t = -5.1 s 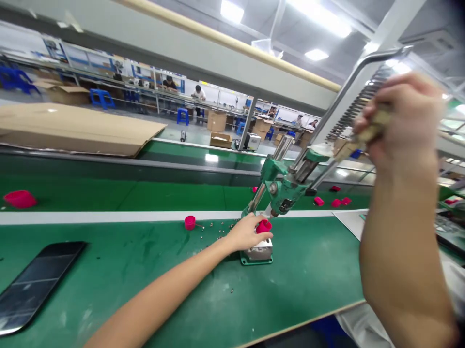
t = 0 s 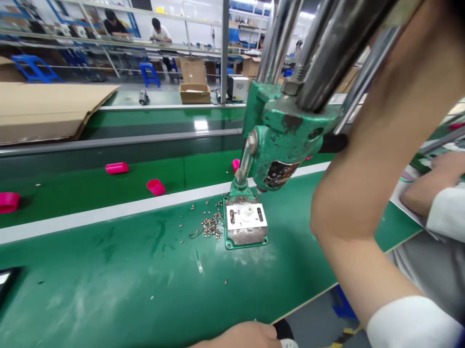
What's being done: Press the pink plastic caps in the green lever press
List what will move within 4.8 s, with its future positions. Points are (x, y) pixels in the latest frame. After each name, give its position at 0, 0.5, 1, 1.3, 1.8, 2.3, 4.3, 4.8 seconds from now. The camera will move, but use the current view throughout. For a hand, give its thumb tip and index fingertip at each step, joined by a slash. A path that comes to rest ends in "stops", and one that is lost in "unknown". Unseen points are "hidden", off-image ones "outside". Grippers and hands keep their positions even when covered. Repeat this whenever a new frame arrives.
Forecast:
press lever with taped handle: hidden hidden (365, 36) (388, 8) (391, 15) outside (325, 222) (283, 189)
pink plastic cap: (236, 165) (236, 165) (226, 166) (221, 163) (195, 168) outside stops
pink plastic cap: hidden hidden hidden hidden (226, 170) (215, 166) (249, 204) (257, 202)

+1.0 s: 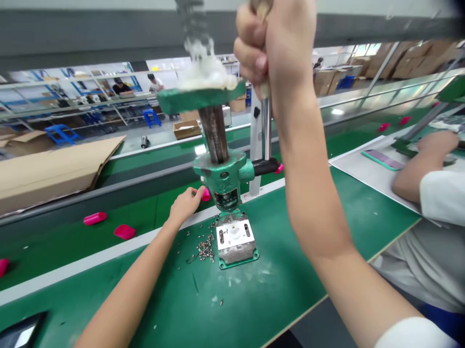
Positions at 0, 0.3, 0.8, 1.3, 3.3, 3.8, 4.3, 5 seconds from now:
press lever with taped handle: (266, 97) (263, 88) (264, 92) (262, 91) (289, 231) (263, 204) (294, 64) (265, 83)
pink plastic cap: (206, 194) (198, 194) (178, 202) outside stops
pink plastic cap: hidden hidden (216, 194) (205, 192) (233, 224) (231, 222) (221, 226) (141, 217)
left hand: (206, 192)/(203, 198) (204, 198)/(202, 191) (188, 203)/(183, 193) (212, 192)/(210, 187) (236, 227)/(237, 214) (238, 230)/(244, 212) (237, 233)/(233, 219) (135, 226)/(142, 217)
right hand: outside/(263, 11) outside outside outside (300, 295)/(289, 263) (254, 218)/(255, 219) unknown

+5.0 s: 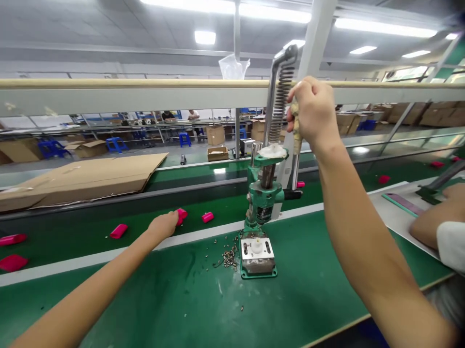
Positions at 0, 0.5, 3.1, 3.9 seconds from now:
press lever with taped handle: (297, 143) (296, 142) (329, 247) (300, 146)
pink plastic cap: (179, 219) (163, 206) stops
pink plastic cap: (182, 213) (175, 215) (258, 234) (159, 234)
left hand: (174, 226)/(179, 220) (180, 220)/(179, 214) (263, 239)/(261, 224) (195, 222)/(192, 219)
right hand: (298, 89)/(290, 101) (298, 86)/(292, 98) (356, 292)/(349, 261) (304, 86)/(293, 91)

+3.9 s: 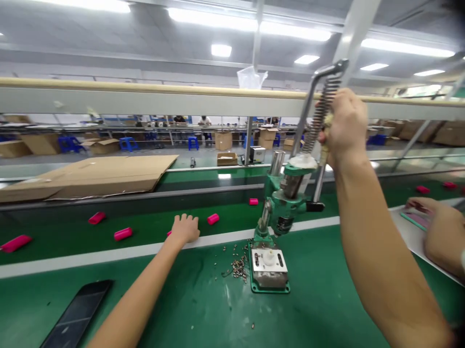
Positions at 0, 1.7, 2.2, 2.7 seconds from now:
press lever with taped handle: (324, 157) hidden (305, 243) (338, 163)
pink plastic cap: (170, 234) (157, 238) stops
pink plastic cap: (213, 219) (274, 246) (273, 241) (270, 244)
left hand: (203, 224)/(200, 221) (279, 256)/(278, 241) (282, 250)/(281, 240) (278, 255)/(276, 241)

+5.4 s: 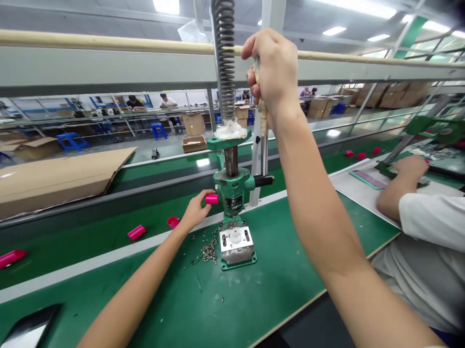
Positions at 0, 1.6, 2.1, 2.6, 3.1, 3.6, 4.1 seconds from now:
press lever with taped handle: (264, 124) hidden (263, 219) (266, 182) (269, 124) (267, 120) (267, 124)
pink plastic cap: hidden (234, 226) (232, 228) (228, 233) (226, 224) (161, 210) (134, 222)
pink plastic cap: hidden (183, 216) (183, 216) (183, 216) (183, 216) (183, 216) (199, 204)

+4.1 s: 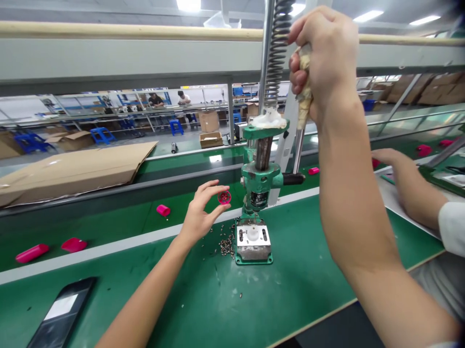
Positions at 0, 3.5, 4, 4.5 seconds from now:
pink plastic cap: (225, 197) (87, 241) stops
pink plastic cap: hidden outside (107, 282) (193, 225)
left hand: (230, 205)/(229, 191) (171, 236)/(173, 242) (53, 275)/(29, 278) (197, 234)/(190, 221)

